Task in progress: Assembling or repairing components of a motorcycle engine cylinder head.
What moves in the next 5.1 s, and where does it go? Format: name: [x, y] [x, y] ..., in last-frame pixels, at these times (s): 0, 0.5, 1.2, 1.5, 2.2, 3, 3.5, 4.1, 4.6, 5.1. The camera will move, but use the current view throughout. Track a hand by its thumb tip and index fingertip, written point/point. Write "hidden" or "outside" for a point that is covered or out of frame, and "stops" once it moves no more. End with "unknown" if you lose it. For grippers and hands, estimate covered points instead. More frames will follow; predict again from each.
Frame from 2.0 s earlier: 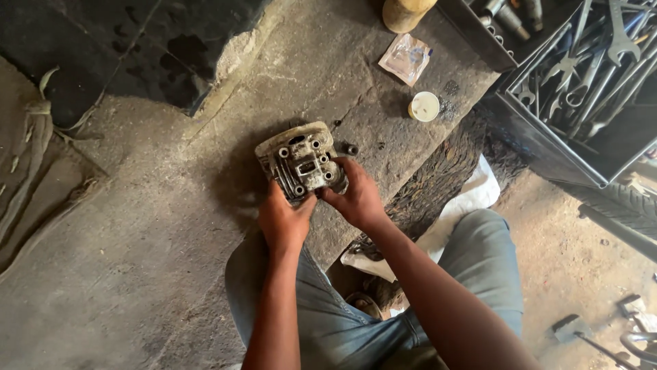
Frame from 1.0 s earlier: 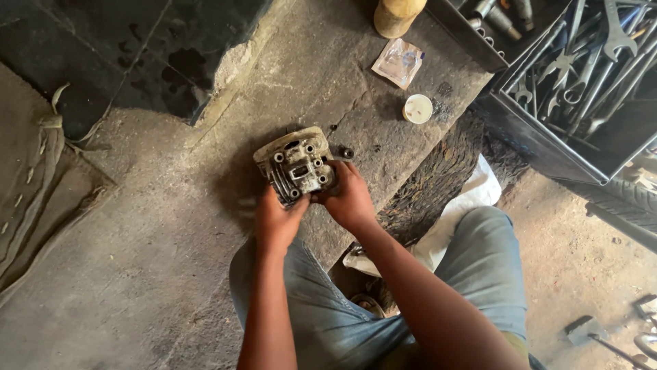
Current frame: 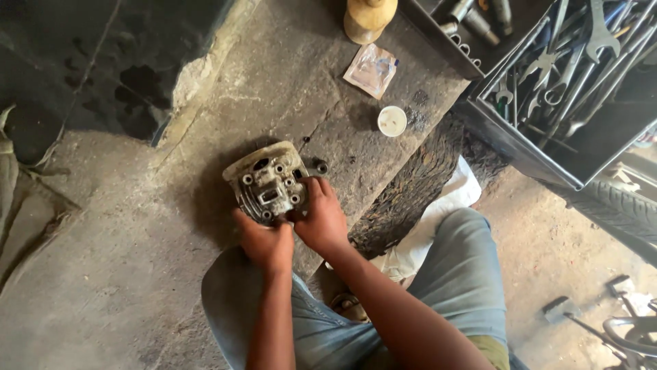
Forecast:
metal engine cylinder head: [267, 185] [265, 179] [259, 180] [267, 186] [269, 205] [269, 203] [268, 202] [275, 194] stops
left hand: [281, 210]/[252, 201] [277, 210]/[243, 200] [275, 211]/[244, 202] [281, 211]/[246, 201] [287, 228]/[258, 215] [282, 230]/[264, 207] [285, 227]/[268, 212] [290, 222]/[277, 208] [290, 221]/[273, 212] [289, 220]/[272, 212]
right hand: [289, 213]/[300, 177] [288, 207]/[297, 174] [282, 207]/[292, 173] [293, 209]/[299, 177] [294, 244]/[303, 199] [306, 232]/[308, 212] [306, 246]/[295, 228] [317, 246]/[298, 221] [319, 253]/[301, 225] [408, 233]/[394, 219]

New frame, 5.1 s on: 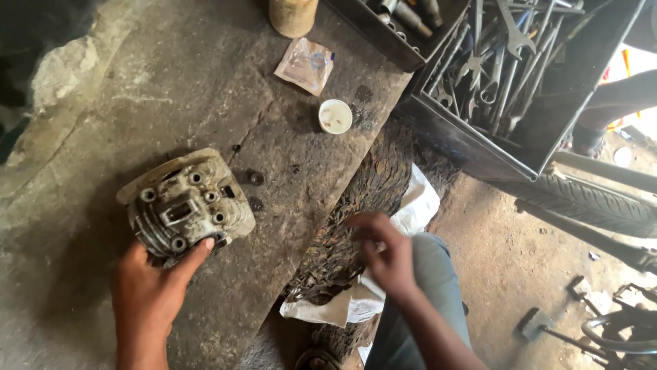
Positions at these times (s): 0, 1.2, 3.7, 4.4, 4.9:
metal engine cylinder head: [186, 206] [187, 201] [193, 188] [189, 196] [188, 195]
silver double-ended ring spanner: hidden hidden hidden [328, 100] [307, 124]
left hand: [206, 244]/[184, 237] [207, 239]/[188, 223] [218, 224]/[192, 196] [218, 228]/[183, 215] [217, 227]/[180, 209]
right hand: [365, 244]/[346, 228] [469, 106]/[462, 108] [520, 26]/[506, 24] [368, 116]/[367, 113] [340, 127]/[346, 123]

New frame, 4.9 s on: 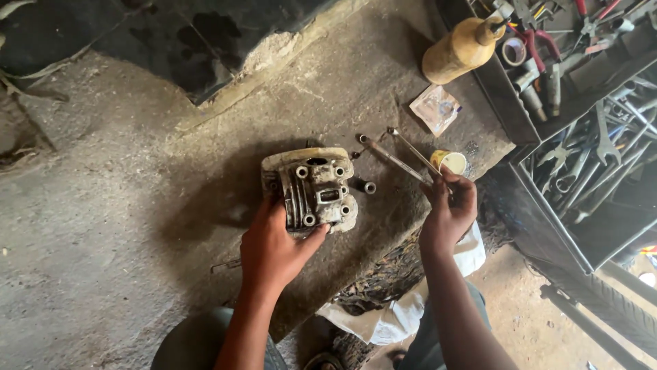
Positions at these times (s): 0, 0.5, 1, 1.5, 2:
slim double-ended ring spanner: [421, 158] [431, 143] [427, 142] [442, 147] [466, 163]
small yellow paper cup: [449, 163] [466, 140] [485, 148] stops
right hand: [441, 181]/[448, 180] [455, 160]/[458, 156] [445, 165]/[450, 158] [464, 163]/[465, 161] [494, 175]/[490, 171]

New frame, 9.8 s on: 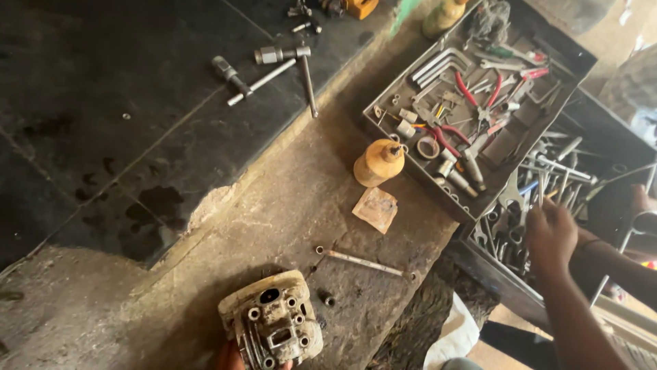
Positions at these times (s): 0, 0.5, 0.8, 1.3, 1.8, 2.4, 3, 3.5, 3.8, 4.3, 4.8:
silver double-ended ring spanner: [365, 263] [365, 263] [365, 263] [364, 273] [365, 269] outside outside stops
slim double-ended ring spanner: [542, 193] [410, 227] [403, 247] [407, 242] stops
right hand: [532, 205]/[536, 204] [416, 241]/[417, 231] [374, 275]/[372, 262] [377, 282]/[381, 277] [374, 282]/[380, 272] outside outside outside outside outside outside

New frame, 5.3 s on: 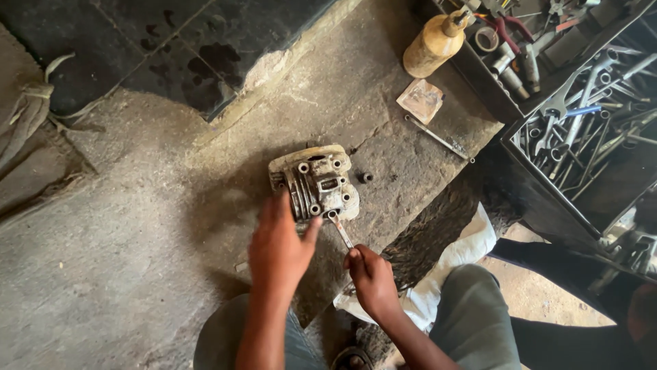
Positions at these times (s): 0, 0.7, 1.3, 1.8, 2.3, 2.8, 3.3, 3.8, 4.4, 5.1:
left hand: [321, 222]/[293, 199] [386, 226]/[384, 223] [385, 227]/[383, 224] [389, 226]/[384, 222] [389, 225]/[386, 219] [392, 219]/[385, 219] [391, 219]/[386, 219] [390, 217]/[384, 221] [394, 210]/[382, 215] [387, 210]/[385, 207]
right hand: [352, 250]/[349, 267] [361, 267]/[362, 276] [363, 273]/[362, 281] [364, 273]/[365, 282] [365, 274]/[364, 277] [369, 273]/[370, 281] [371, 272]/[370, 276] [377, 277]/[372, 262] [366, 264]/[363, 260] [364, 262]/[370, 274]

